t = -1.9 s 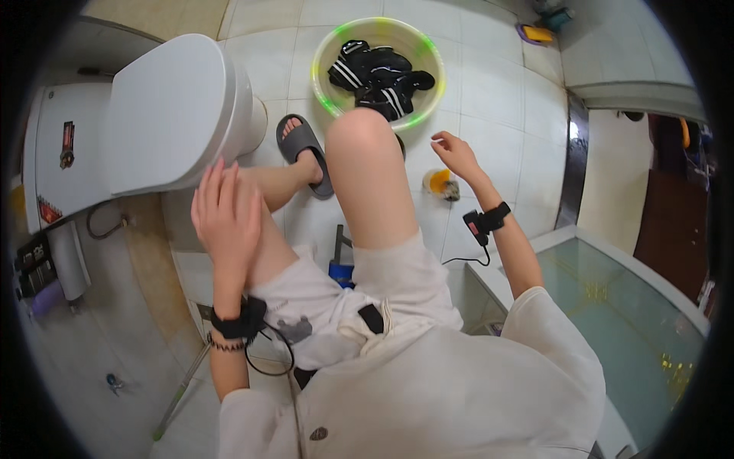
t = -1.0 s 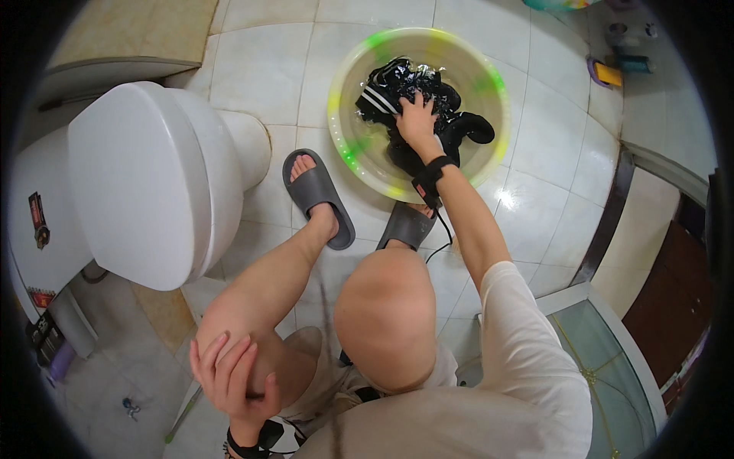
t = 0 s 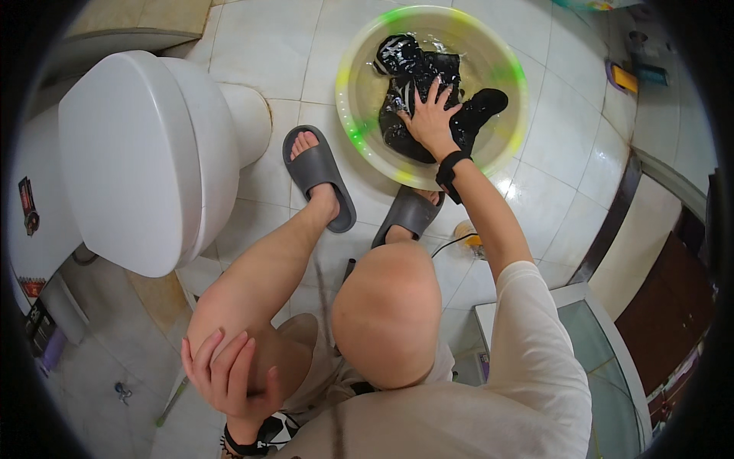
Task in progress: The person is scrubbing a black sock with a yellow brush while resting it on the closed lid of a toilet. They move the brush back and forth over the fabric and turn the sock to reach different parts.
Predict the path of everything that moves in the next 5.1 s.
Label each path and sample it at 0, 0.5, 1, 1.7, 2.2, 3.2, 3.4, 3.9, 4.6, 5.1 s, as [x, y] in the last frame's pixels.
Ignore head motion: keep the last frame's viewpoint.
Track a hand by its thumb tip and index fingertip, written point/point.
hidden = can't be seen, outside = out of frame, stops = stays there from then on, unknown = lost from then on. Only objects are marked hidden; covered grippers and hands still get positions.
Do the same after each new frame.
black sock with white stripes: [422, 106] [435, 107] [503, 69] [499, 76] [517, 84] [314, 67] [304, 80] [273, 129] [119, 265] [115, 285]
yellow bar-shaped brush: [473, 240] [473, 240] hidden hidden hidden [478, 239] [471, 235] [459, 236] [508, 244] hidden
black sock with white stripes: [459, 129] [471, 190] stops
left hand: [266, 367]/[250, 344] [295, 355]/[290, 315] [503, 12]/[459, 28] [473, 18]/[450, 23] [520, 79]/[514, 60] [278, 51]/[297, 50] [259, 61]/[281, 64] [211, 119]/[250, 111] [91, 282]/[109, 241] [110, 288]/[97, 245]
right hand: [404, 114]/[414, 84] [433, 106]/[458, 84] [484, 83]/[523, 17] [516, 87]/[523, 37] [523, 43]/[495, 45] [482, 222]/[492, 218] [473, 223]/[481, 216] [463, 227]/[463, 226] [516, 217]/[511, 218] unknown

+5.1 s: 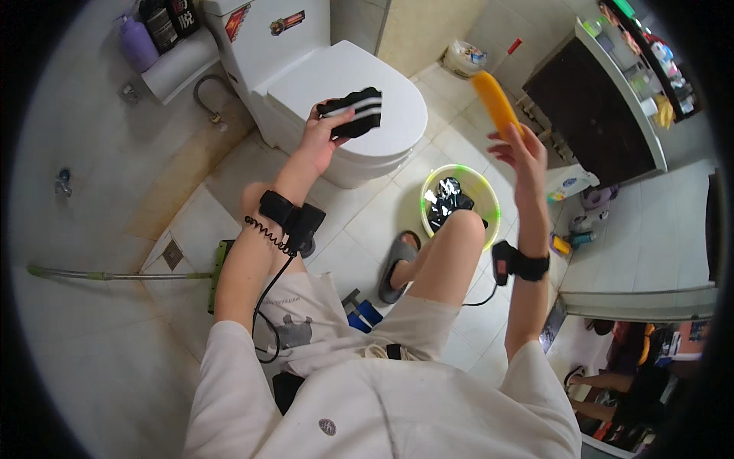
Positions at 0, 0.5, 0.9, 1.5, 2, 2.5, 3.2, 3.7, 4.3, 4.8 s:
yellow bar-shaped brush: [499, 106] [381, 83] [392, 91] [389, 81] [403, 82] [366, 99] [372, 106] [368, 107] [387, 92] [352, 113]
left hand: [351, 109]/[341, 98] [357, 105]/[343, 85] [340, 104]/[339, 105] [346, 103]/[347, 92] [333, 95]/[319, 94] [315, 96]/[316, 92] [295, 117]/[286, 108] [338, 125]/[329, 117] [324, 106]/[333, 111] [332, 110]/[344, 118]
right hand: [512, 125]/[501, 121] [393, 91]/[389, 94] [401, 99]/[396, 101] [402, 90]/[394, 93] [412, 91]/[409, 92] [368, 123]/[367, 101] [394, 121]/[383, 100] [375, 119]/[377, 99] [379, 99]/[386, 92] [354, 128]/[360, 105]

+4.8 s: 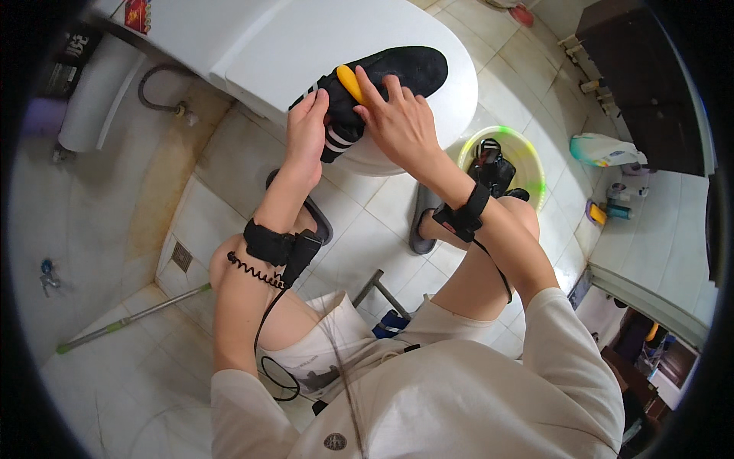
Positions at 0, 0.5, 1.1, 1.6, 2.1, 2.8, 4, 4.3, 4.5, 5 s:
black sock with white stripes: [369, 83] [370, 85] [365, 100] [367, 96] [376, 90] [366, 83] [373, 87] [361, 94] [359, 94] [333, 92]
yellow bar-shaped brush: [353, 86] [353, 80] [371, 69] [417, 50] [439, 51] [415, 57] [325, 99] [327, 81] [338, 75] [403, 19]
left hand: [322, 88]/[341, 94] [325, 95]/[338, 103] [339, 112]/[340, 125] [335, 117]/[334, 128] [358, 125]/[349, 111] [324, 79]/[335, 99] [324, 96]/[345, 90] [320, 89]/[340, 84] [321, 84]/[343, 83] [279, 59]/[313, 53]
right hand: [359, 107]/[363, 73] [358, 95]/[352, 63] [375, 85]/[370, 55] [423, 63]/[417, 39] [438, 55]/[451, 33] [417, 62]/[424, 42] [328, 104]/[320, 83] [341, 95]/[336, 63] [346, 93]/[345, 68] [423, 30]/[392, 41]

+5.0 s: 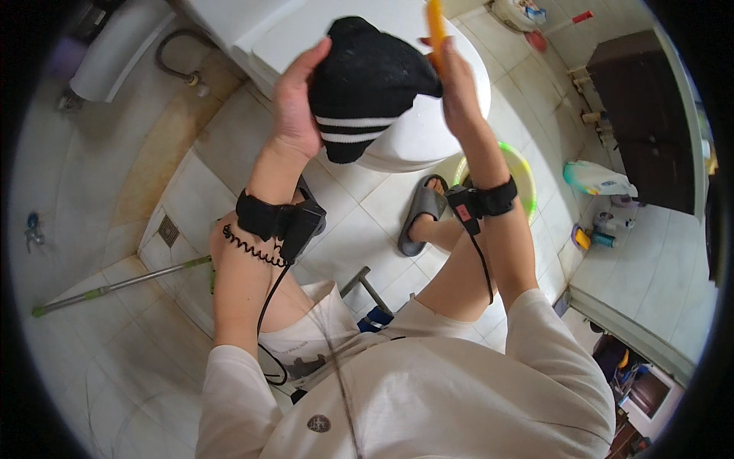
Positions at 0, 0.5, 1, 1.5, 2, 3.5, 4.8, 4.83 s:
black sock with white stripes: [365, 83] [352, 88] [349, 92] [373, 91] [378, 87] [400, 90] stops
yellow bar-shaped brush: [436, 29] [366, 71] [375, 73] [456, 80] [394, 91] [356, 87] [433, 39] [441, 34]
left hand: [322, 41]/[351, 43] [335, 72]/[340, 79] [314, 58]/[336, 63] [315, 75]/[315, 77] [344, 144]/[366, 92] [353, 80]/[371, 97] [385, 99]/[391, 87] [380, 101]/[390, 85]
right hand: [452, 42]/[420, 47] [367, 91]/[378, 52] [384, 95]/[387, 65] [458, 98]/[466, 76] [398, 116]/[394, 83] [369, 103]/[371, 72] [439, 53]/[433, 37] [447, 51]/[439, 35]

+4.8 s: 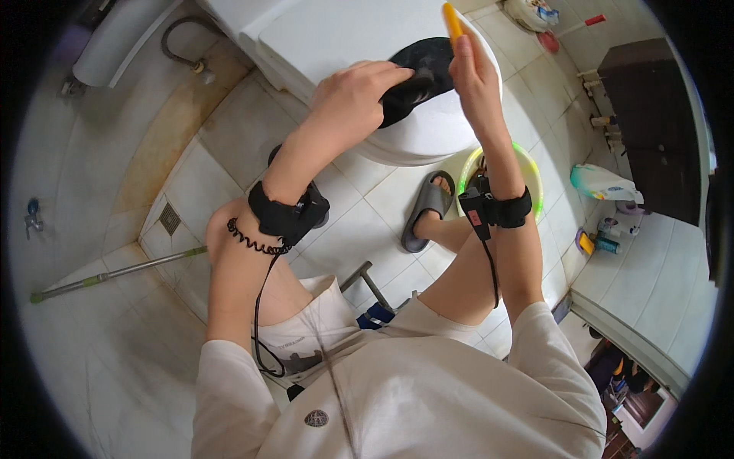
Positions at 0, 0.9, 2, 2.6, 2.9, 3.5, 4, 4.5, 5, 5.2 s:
black sock with white stripes: [415, 78] [399, 63] [393, 64] [395, 66] [385, 63] [401, 70] [384, 68] [360, 58] [365, 63] [370, 66]
yellow bar-shaped brush: [453, 25] [402, 79] [376, 91] [393, 87] [387, 115] [467, 52] [389, 63] [439, 59] [414, 56] [428, 51]
left hand: [388, 90]/[399, 75] [347, 66]/[363, 53] [369, 95]/[372, 84] [351, 71]/[365, 62] [336, 56]/[355, 48] [372, 57]/[371, 28] [344, 38]/[349, 39] [359, 77]/[341, 50] [340, 50]/[347, 51] [336, 51]/[356, 48]
right hand: [459, 43]/[451, 27] [404, 98]/[414, 65] [387, 114]/[388, 74] [395, 109]/[398, 80] [388, 125]/[391, 99] [457, 68]/[463, 50] [389, 85]/[404, 50] [427, 75]/[431, 70] [392, 68]/[394, 78] [401, 61]/[400, 73]

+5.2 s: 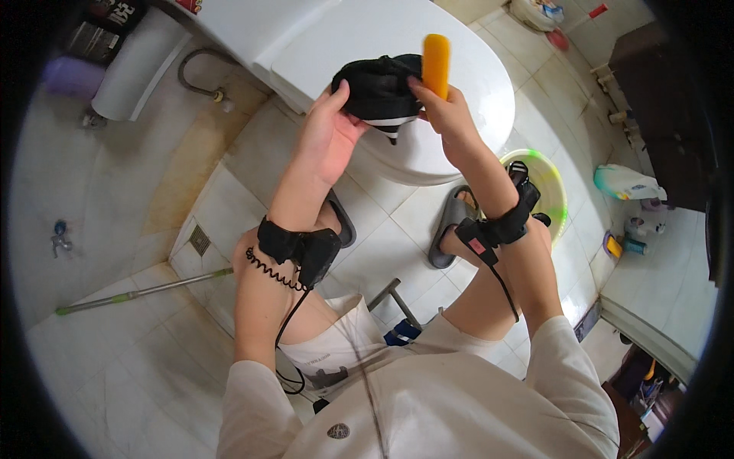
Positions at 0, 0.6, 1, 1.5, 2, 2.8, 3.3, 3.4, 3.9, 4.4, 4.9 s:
black sock with white stripes: [380, 90] [419, 101] [424, 100] [420, 109] [398, 105] [398, 114] [379, 102] [385, 99] [410, 95] [411, 92] [412, 105]
yellow bar-shaped brush: [435, 68] [479, 87] [488, 78] [479, 46] [415, 69] [413, 88] [418, 93] [424, 91] [461, 69] [471, 75] [472, 61]
left hand: [344, 78]/[364, 73] [405, 112]/[398, 93] [383, 92]/[397, 82] [396, 86]/[421, 87] [374, 69]/[398, 81] [369, 67]/[400, 82] [341, 62]/[384, 63] [342, 60]/[382, 62] [418, 109]/[404, 89] [396, 81]/[400, 77] [379, 80]/[411, 79]
right hand: [410, 81]/[411, 92] [469, 74]/[458, 71] [467, 66]/[455, 71] [452, 56]/[450, 67] [412, 83]/[428, 54] [419, 90]/[410, 77] [423, 86]/[408, 114] [414, 94]/[407, 115] [430, 86]/[435, 91] [434, 79]/[440, 77] [437, 67]/[432, 70]

